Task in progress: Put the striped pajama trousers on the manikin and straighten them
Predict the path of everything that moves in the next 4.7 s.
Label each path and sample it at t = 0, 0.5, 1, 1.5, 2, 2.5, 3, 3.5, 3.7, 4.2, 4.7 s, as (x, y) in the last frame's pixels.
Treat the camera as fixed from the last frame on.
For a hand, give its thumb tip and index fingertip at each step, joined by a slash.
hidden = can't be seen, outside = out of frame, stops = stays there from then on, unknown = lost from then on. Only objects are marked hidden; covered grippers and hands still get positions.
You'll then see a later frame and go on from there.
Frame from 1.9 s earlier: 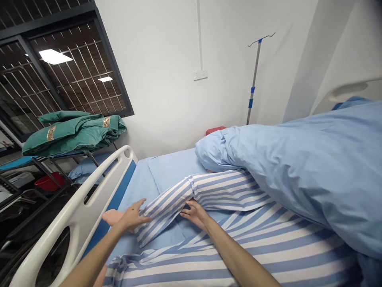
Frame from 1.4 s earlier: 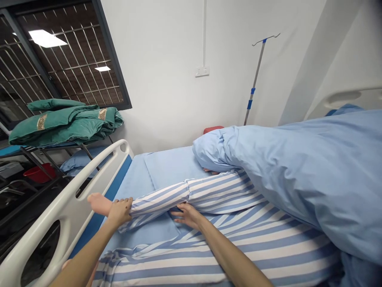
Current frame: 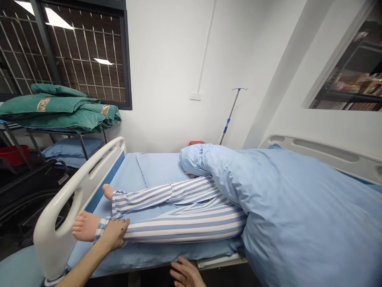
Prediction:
manikin in striped pajama trousers: (206, 217) (209, 217) (217, 200) (210, 207) (207, 221) (210, 220) (217, 204) (215, 209) (215, 212) (215, 221) (221, 211)
left hand: (120, 237)/(129, 225) (129, 240)/(135, 223) (170, 232)/(167, 222) (144, 222)/(147, 208) (129, 226)/(137, 212) (133, 240)/(139, 221) (165, 237)/(164, 226) (149, 229)/(152, 215) (137, 222)/(142, 207) (131, 226)/(138, 213) (150, 235)/(152, 216)
right hand: (183, 266)/(181, 260) (201, 237)/(197, 234) (220, 217)/(215, 211) (208, 225)/(205, 221) (194, 236)/(194, 235) (209, 235)/(206, 232) (221, 225)/(219, 221) (216, 229)/(216, 229) (209, 228)/(207, 226) (200, 234)/(199, 233) (230, 229)/(222, 225)

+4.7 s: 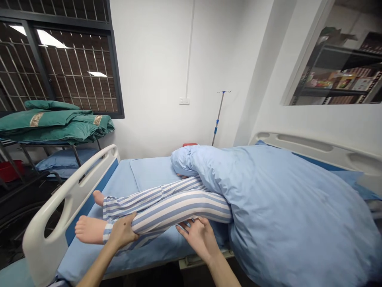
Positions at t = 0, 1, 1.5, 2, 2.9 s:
manikin in striped pajama trousers: (197, 203) (193, 205) (189, 213) (188, 215) (176, 209)
left hand: (134, 232)/(137, 215) (127, 229)/(133, 214) (104, 234)/(115, 219) (105, 245)/(117, 230) (114, 246)/(120, 233)
right hand: (199, 217)/(194, 214) (193, 220)/(191, 220) (176, 228)/(175, 228) (167, 236)/(166, 238) (131, 193)/(130, 195)

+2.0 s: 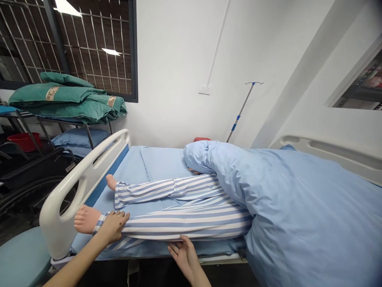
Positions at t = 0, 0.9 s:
manikin in striped pajama trousers: (206, 218) (191, 207)
left hand: (117, 233)/(128, 218) (125, 234)/(130, 221)
right hand: (182, 236)/(181, 237) (142, 183)/(141, 184)

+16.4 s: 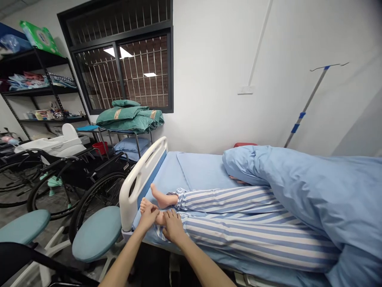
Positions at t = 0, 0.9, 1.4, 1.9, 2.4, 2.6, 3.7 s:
manikin in striped pajama trousers: (260, 227) (246, 220) (242, 218) (234, 215) (232, 211) stops
right hand: (165, 229)/(163, 214) (161, 205)/(163, 193) (160, 206)/(165, 196) stops

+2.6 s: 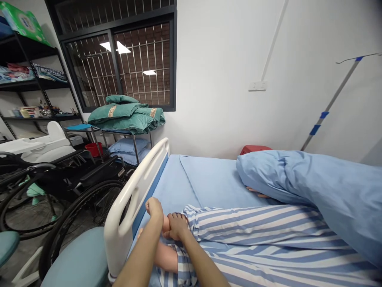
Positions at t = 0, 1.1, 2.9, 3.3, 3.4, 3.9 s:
manikin in striped pajama trousers: (278, 257) (273, 253) (288, 265) (288, 263) (287, 262) (303, 276)
left hand: (159, 207)/(157, 212) (155, 203)/(155, 203) (160, 204)/(161, 205) (157, 207)/(156, 209) (156, 209)/(155, 206) (145, 229)/(145, 224)

